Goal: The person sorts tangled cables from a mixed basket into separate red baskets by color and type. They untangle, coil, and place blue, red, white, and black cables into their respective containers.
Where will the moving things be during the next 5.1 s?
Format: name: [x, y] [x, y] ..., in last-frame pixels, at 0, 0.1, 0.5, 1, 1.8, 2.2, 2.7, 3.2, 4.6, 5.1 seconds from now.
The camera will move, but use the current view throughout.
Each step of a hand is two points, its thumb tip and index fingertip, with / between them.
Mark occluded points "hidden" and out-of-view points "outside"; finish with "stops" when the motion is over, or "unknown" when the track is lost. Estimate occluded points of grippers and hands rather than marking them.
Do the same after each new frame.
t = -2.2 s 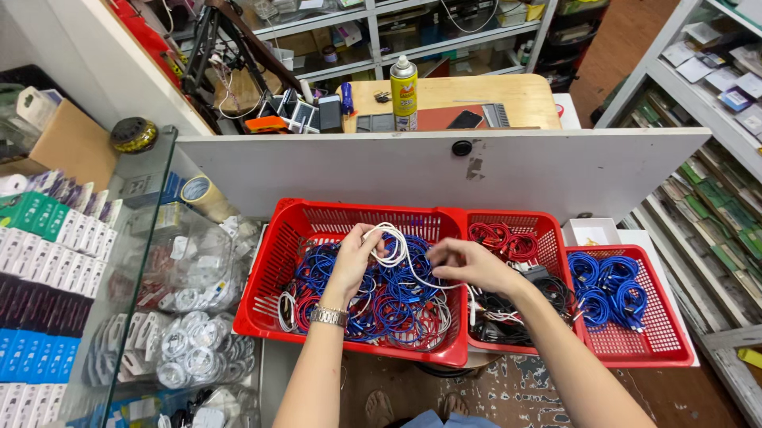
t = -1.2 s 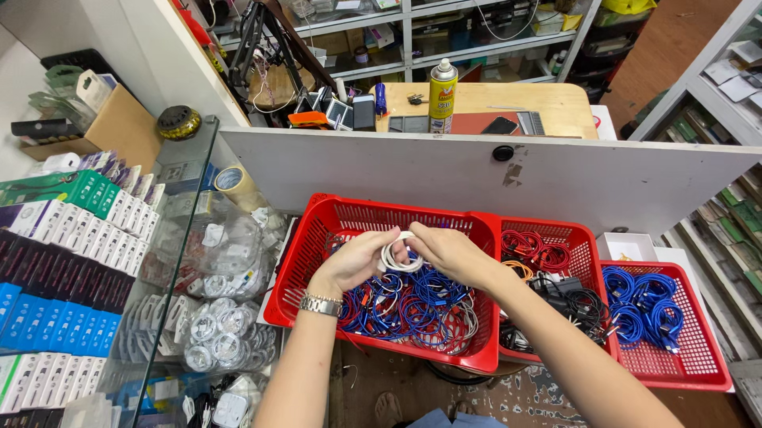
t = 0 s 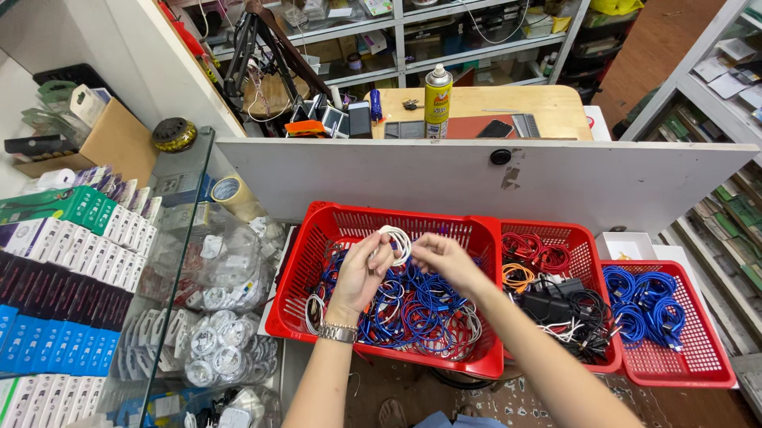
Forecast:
white cable: [395, 245] [395, 242] [395, 248] [417, 265] [433, 264] [434, 247] [434, 248] [425, 233] [450, 238] [458, 250]
left hand: [375, 232]/[388, 245] [374, 230]/[388, 240] [375, 229]/[383, 241] [405, 252]/[415, 259] [422, 259]/[427, 259] [420, 244]/[425, 243] [422, 243]/[422, 239] [418, 235]/[422, 234] [437, 239]/[446, 230] [454, 254]/[452, 248]
right hand: [412, 249]/[407, 252] [407, 257]/[400, 260] [428, 259]/[422, 251] [423, 259]/[427, 262] [439, 253]/[439, 248] [452, 249]/[446, 242] [455, 247]/[433, 248] [448, 257]/[447, 243] [454, 240]/[448, 231] [456, 251]/[457, 242]

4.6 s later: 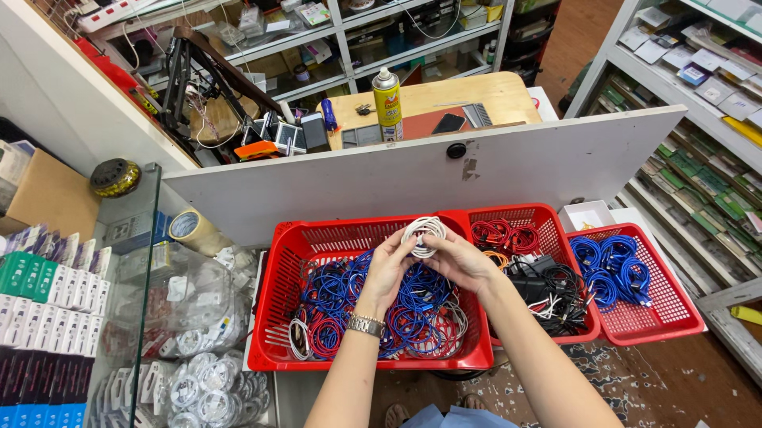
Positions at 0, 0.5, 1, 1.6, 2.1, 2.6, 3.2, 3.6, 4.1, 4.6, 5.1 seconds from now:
white cable: [424, 235] [434, 246] [505, 245] [492, 258] [489, 266] stops
blue cable: hidden hidden hidden hidden [378, 268] [348, 262] [340, 231] [346, 194] [358, 225] [389, 225] [384, 250]
left hand: [412, 239]/[419, 228] [430, 250]/[428, 245] [488, 249]/[473, 231] [465, 253]/[465, 247] [362, 269]/[366, 268] [354, 283]/[357, 279] [306, 220]/[311, 238] [360, 235]/[368, 220] [331, 261]/[326, 263] [366, 236]/[372, 233] [284, 233]/[292, 230]
right hand: [428, 237]/[420, 228] [431, 246]/[431, 238] [507, 241]/[505, 232] [494, 245]/[495, 226] [391, 274]/[388, 270] [352, 240]/[355, 247] [345, 280]/[340, 277] [370, 232]/[358, 235] [465, 215]/[451, 231] [402, 242]/[405, 218] [446, 272]/[446, 271]

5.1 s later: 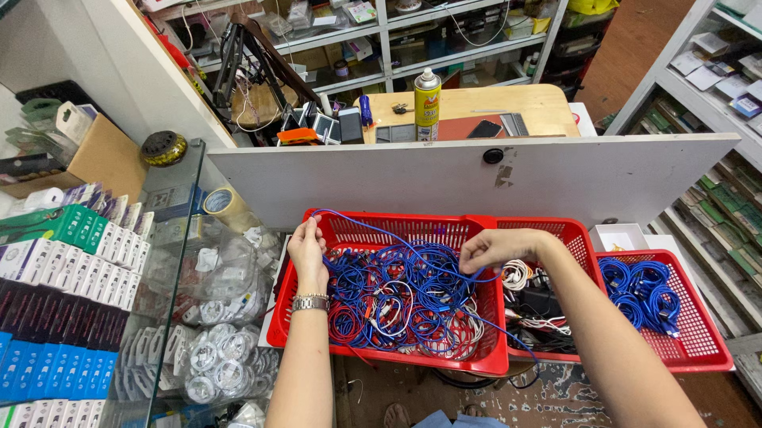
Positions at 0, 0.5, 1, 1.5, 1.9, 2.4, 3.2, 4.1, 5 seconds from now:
blue cable: [407, 247] [424, 226] [381, 240] [412, 219] [418, 230] [416, 239] [401, 239] [414, 231] [420, 236]
left hand: [311, 220]/[320, 218] [414, 227]/[420, 238] [374, 203]/[390, 204] [394, 219]/[406, 228] [397, 230]/[397, 251] [374, 223]/[379, 234] [377, 230]/[381, 245] [402, 215]/[412, 227] [426, 235]/[419, 246]
right hand: [468, 275]/[467, 274] [430, 228]/[421, 230] [394, 284]/[387, 296] [438, 204]/[432, 210] [440, 225]/[438, 237] [463, 264]/[459, 263] [464, 233]/[462, 220] [440, 236]/[433, 245] [455, 244]/[450, 249]

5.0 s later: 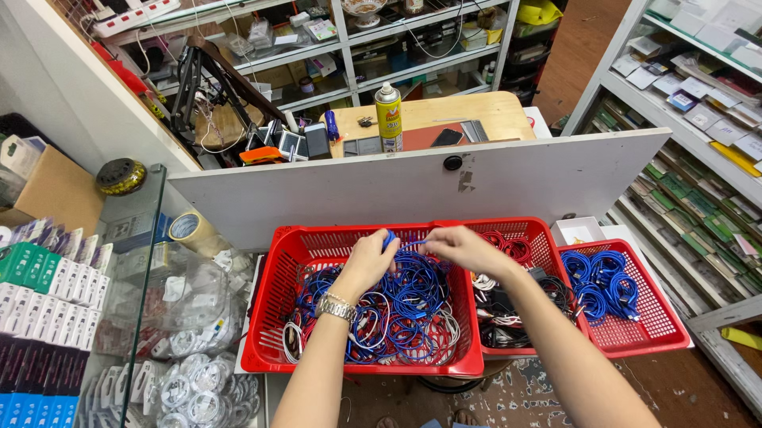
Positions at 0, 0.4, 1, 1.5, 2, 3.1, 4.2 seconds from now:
blue cable: [392, 241] [381, 220] [400, 249] [403, 245] [432, 258] [624, 289] [600, 283]
left hand: [398, 240]/[392, 251] [380, 209]/[388, 215] [396, 241]/[404, 247] [395, 250]/[398, 247] [423, 257]/[423, 244] [590, 291]/[598, 280] [520, 247]/[525, 245]
right hand: [425, 247]/[421, 253] [399, 269]/[391, 274] [408, 246]/[399, 242] [428, 255]/[425, 248] [447, 256]/[439, 251] [618, 288]/[618, 274] [532, 237]/[529, 234]

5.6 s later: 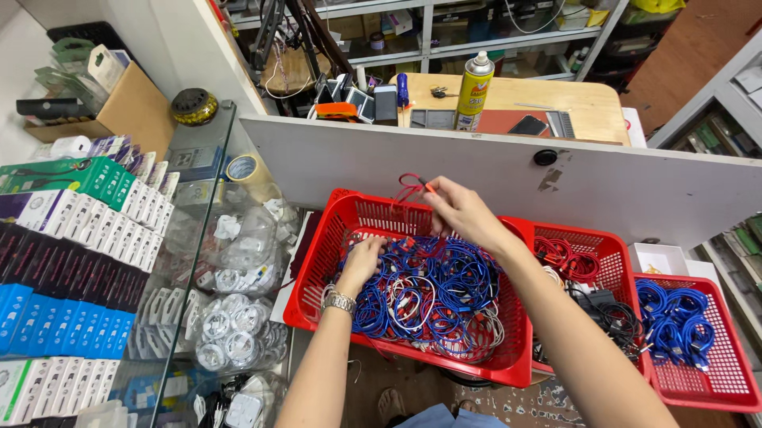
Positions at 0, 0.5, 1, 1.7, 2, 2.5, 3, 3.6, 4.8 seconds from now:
red cable: [413, 193] [424, 246] [429, 236] [447, 257] [447, 235] [451, 176] [424, 233] [436, 223] [453, 234]
left hand: [380, 234]/[384, 238] [407, 241]/[420, 236] [343, 240]/[343, 241] [439, 246]/[444, 248] [406, 268]/[404, 273] [387, 224]/[387, 225] [373, 208]/[390, 221] [469, 242]/[460, 208] [443, 243]/[438, 249]
right hand: [426, 194]/[424, 199] [438, 254]/[435, 230] [508, 229]/[503, 217] [438, 256]/[431, 246] [496, 215]/[480, 194] [512, 221]/[500, 229] [474, 249]/[465, 261] [472, 276]/[474, 229] [471, 239]/[468, 240]

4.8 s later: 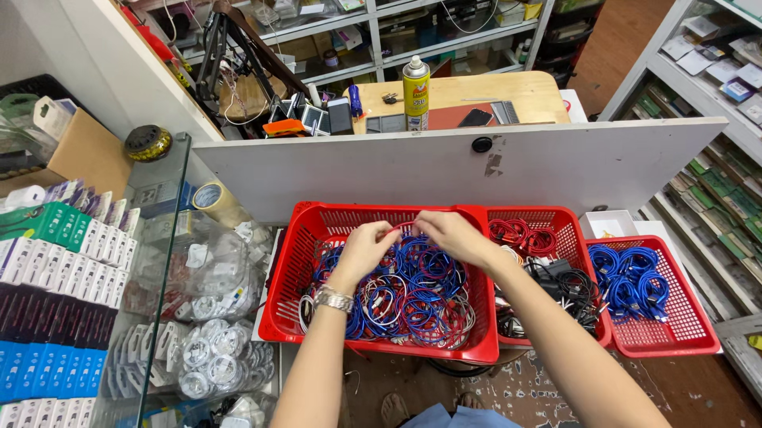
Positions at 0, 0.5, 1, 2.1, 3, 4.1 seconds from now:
red cable: [404, 225] [391, 232] [392, 202] [359, 227] [346, 249] [387, 235]
left hand: [395, 234]/[393, 241] [386, 237]/[387, 252] [357, 221]/[365, 237] [372, 225]/[364, 225] [326, 243]/[324, 256] [374, 265]/[368, 281]
right hand: [419, 226]/[417, 228] [420, 210]/[418, 217] [441, 183]/[432, 189] [389, 257]/[383, 265] [471, 211]/[469, 221] [444, 197]/[434, 196]

